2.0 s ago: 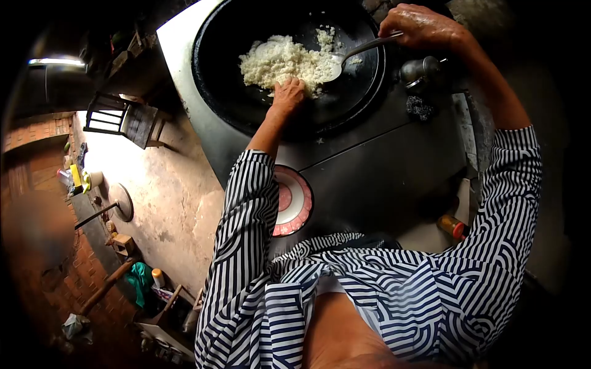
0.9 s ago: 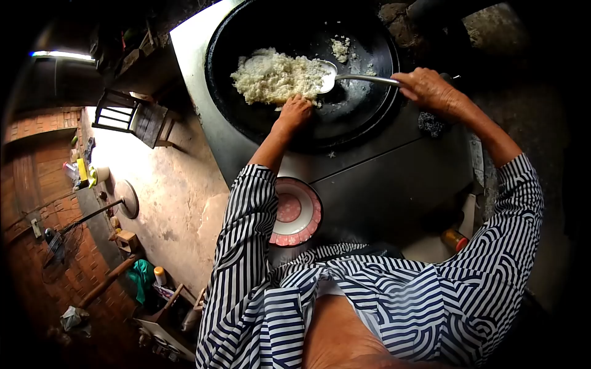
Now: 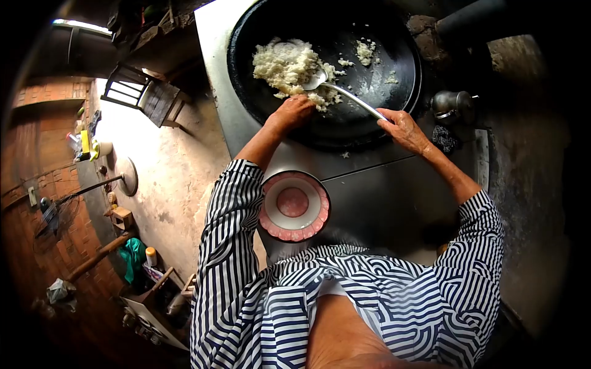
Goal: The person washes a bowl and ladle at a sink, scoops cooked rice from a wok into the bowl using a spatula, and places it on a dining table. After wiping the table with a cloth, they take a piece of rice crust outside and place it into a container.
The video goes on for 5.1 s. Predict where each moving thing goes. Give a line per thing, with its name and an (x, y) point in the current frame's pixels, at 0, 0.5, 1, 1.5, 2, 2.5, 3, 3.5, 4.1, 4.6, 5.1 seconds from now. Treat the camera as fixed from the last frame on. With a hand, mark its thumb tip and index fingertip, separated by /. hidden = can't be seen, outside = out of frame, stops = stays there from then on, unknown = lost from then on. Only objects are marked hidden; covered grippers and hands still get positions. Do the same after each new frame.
metal spatula: (344, 93) (298, 167) (262, 240) (301, 119) (312, 108) (339, 62) (333, 82) (347, 56) (364, 86) (340, 93) (374, 87)
piece of rice crust: (288, 69) (259, 97) (231, 146) (258, 76) (279, 70) (294, 70) (295, 63) (307, 73) (304, 71) (306, 72) (304, 64)
left hand: (309, 112)/(314, 108) (281, 142)/(282, 139) (270, 186)/(272, 183) (287, 128)/(288, 124) (301, 117)/(303, 115) (307, 113)/(309, 111) (311, 110)/(317, 106) (313, 111)/(314, 110) (312, 110)/(318, 107) stops
right hand: (380, 123)/(375, 115) (323, 208)/(319, 192) (294, 260)/(301, 263) (325, 156)/(320, 145) (330, 137)/(325, 137) (370, 93)/(353, 92) (382, 104)/(369, 108) (377, 87)/(359, 87) (400, 107)/(402, 114) (355, 113)/(347, 116) (413, 111)/(409, 116)

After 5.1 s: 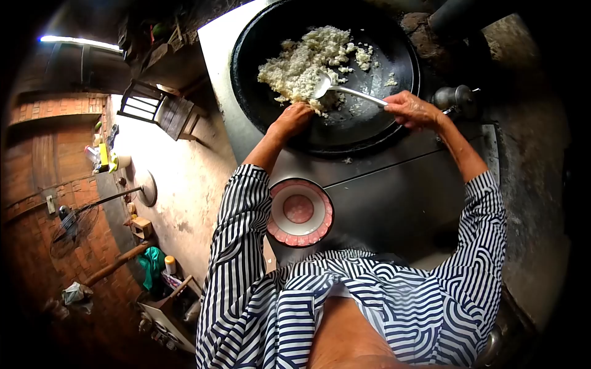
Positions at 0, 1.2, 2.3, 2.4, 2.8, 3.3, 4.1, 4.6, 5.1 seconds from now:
metal spatula: (348, 91) (362, 62) (386, 96) (388, 94) (366, 105) (373, 98) (384, 86) (359, 81) (363, 75)
piece of rice crust: (295, 78) (308, 80) (310, 75) (296, 71) (308, 83) (325, 85) (312, 76) (306, 86) (298, 80)
left hand: (307, 115)/(310, 114) (309, 117)/(313, 114) (291, 76)/(290, 72) (280, 79)/(275, 75) (287, 88)/(285, 84) (309, 81)/(308, 79) (290, 78)/(285, 75) (283, 84)/(282, 80) (271, 82)/(273, 76)
right hand: (385, 107)/(383, 112) (390, 98)/(371, 94) (415, 130)/(413, 114) (416, 127)/(410, 119) (413, 123)/(401, 130) (411, 114)/(397, 106) (419, 98)/(417, 95) (399, 85)/(397, 84) (395, 78)/(392, 75)

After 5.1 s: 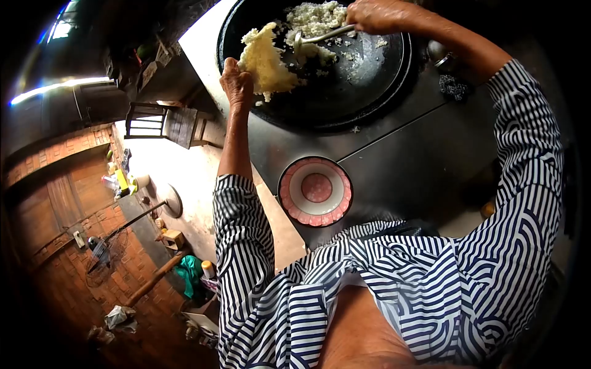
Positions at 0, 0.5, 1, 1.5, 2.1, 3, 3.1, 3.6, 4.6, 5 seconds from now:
metal spatula: (323, 37) (329, 45) (304, 35) (344, 74) (319, 77) (314, 102) (292, 83) (325, 76) (373, 89) (280, 22)
piece of rice crust: (267, 63) (270, 57) (257, 59) (244, 60) (261, 57) (227, 63) (223, 64) (261, 89) (286, 87) (287, 88)
left hand: (239, 73)/(240, 66) (236, 65)/(236, 60) (229, 68)/(225, 63) (219, 72)/(214, 68) (235, 67)/(228, 63) (186, 77)/(189, 82) (180, 80)/(183, 86) (214, 112)/(217, 111) (246, 114)/(244, 116) (247, 115)/(242, 114)
right hand: (359, 30)/(357, 28) (376, 40)/(372, 38) (368, 34)/(353, 27) (407, 75)/(393, 66) (387, 86)/(366, 72) (369, 84)/(363, 84) (340, 84)/(341, 84) (399, 64)/(385, 61) (402, 57)/(396, 58) (303, 28)/(308, 29)

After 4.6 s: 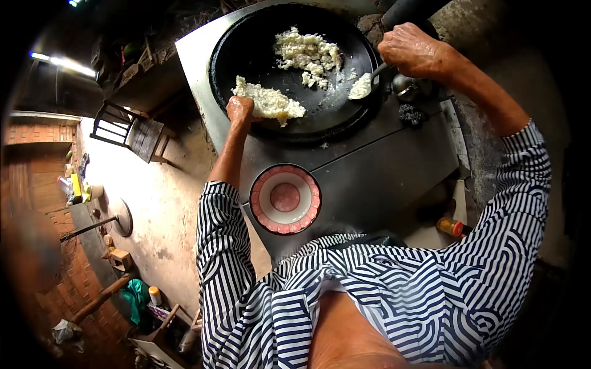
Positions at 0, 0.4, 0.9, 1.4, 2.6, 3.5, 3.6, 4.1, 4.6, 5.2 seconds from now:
metal spatula: (377, 72) (307, 31) (355, 67) (313, 54) hidden (344, 60) (345, 54) (345, 37) (338, 26) (365, 29)
pink and white bowl: (285, 199) (285, 199) (285, 199) (285, 199) (286, 192) (264, 80) (264, 75) (276, 58) (287, 36) (284, 42)
piece of rice crust: (268, 101) (268, 103) (270, 101) (298, 102) (300, 91) stops
left hand: (250, 102)/(245, 105) (250, 103)/(243, 104) (249, 108)/(246, 108) (293, 104)/(290, 106) (282, 219)/(274, 207) (260, 68)/(262, 72) (260, 59)/(262, 63) (272, 36)/(266, 43) (273, 23)/(261, 28) (269, 21)/(272, 29)
right hand: (396, 55)/(392, 56) (322, 40)/(325, 41) (385, 47)/(379, 48) (336, 63)/(337, 63) (331, 71)/(331, 70) (357, 75)/(351, 74) (359, 67)/(350, 67) (359, 52)/(359, 54) (359, 48)/(355, 35) (386, 47)/(388, 49)

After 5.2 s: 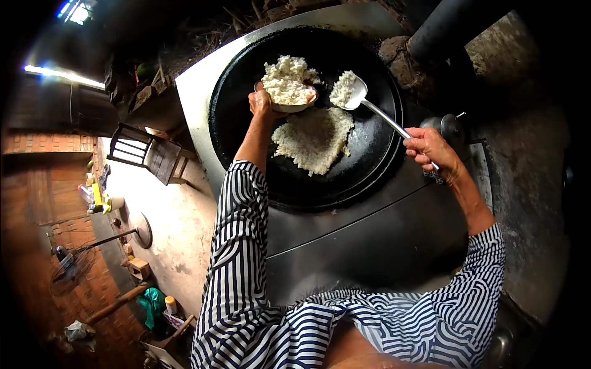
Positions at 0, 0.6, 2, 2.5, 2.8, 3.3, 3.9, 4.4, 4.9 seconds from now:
metal spatula: (379, 113) (309, 67) (337, 107) (301, 121) (297, 116) (292, 99) (333, 228) (312, 277) (276, 277)
pink and white bowl: (287, 96) (284, 95) (235, 154) (240, 173) (237, 173) (233, 178) (271, 253) (293, 254) (295, 253)
left hand: (263, 82)/(269, 89) (257, 76)/(256, 86) (213, 185)/(205, 152) (209, 201)/(205, 176) (209, 203)/(202, 174) (216, 221)/(204, 185) (245, 329)/(232, 313) (260, 336)/(258, 325) outside
right hand: (404, 142)/(406, 145) (347, 84)/(336, 78) (360, 126)/(368, 128) (328, 150)/(324, 153) (324, 145)/(324, 150) (335, 139)/(337, 145) outside outside outside

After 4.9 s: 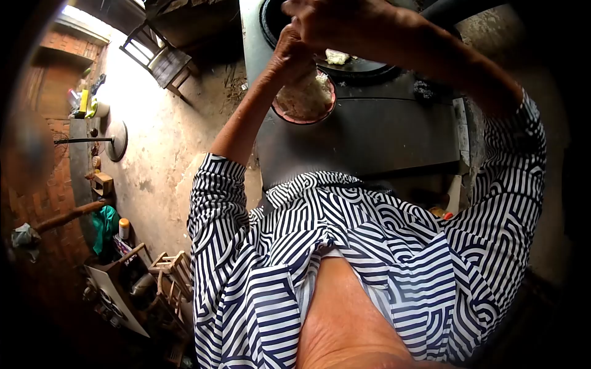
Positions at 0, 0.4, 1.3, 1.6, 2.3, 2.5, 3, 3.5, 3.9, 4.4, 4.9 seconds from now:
metal spatula: (297, 63) (290, 44) (259, 20) outside (276, 35) (276, 35) (276, 35) (276, 35) hidden hidden hidden
pink and white bowl: (304, 98) (304, 98) (304, 98) (304, 98) (304, 98) (304, 98) (294, 110) (213, 153) (136, 240) (114, 278) (109, 293)
left hand: (327, 43)/(326, 39) (323, 7)/(322, 19) outside outside (257, 34)/(259, 38) (239, 110)/(241, 103) (236, 199)/(232, 172) (161, 272)/(151, 252) (132, 311)/(127, 304) (105, 308)/(104, 305) (95, 307)/(95, 305)
right hand: (324, 31)/(326, 28) (338, 88)/(332, 75) (323, 89)/(325, 86) (360, 60)/(359, 57) (283, 50)/(279, 39) (251, 93)/(238, 79) (224, 160)/(213, 155) (171, 189)/(166, 183) (122, 275)/(120, 272) (89, 268)/(89, 266) (75, 279)/(75, 279)

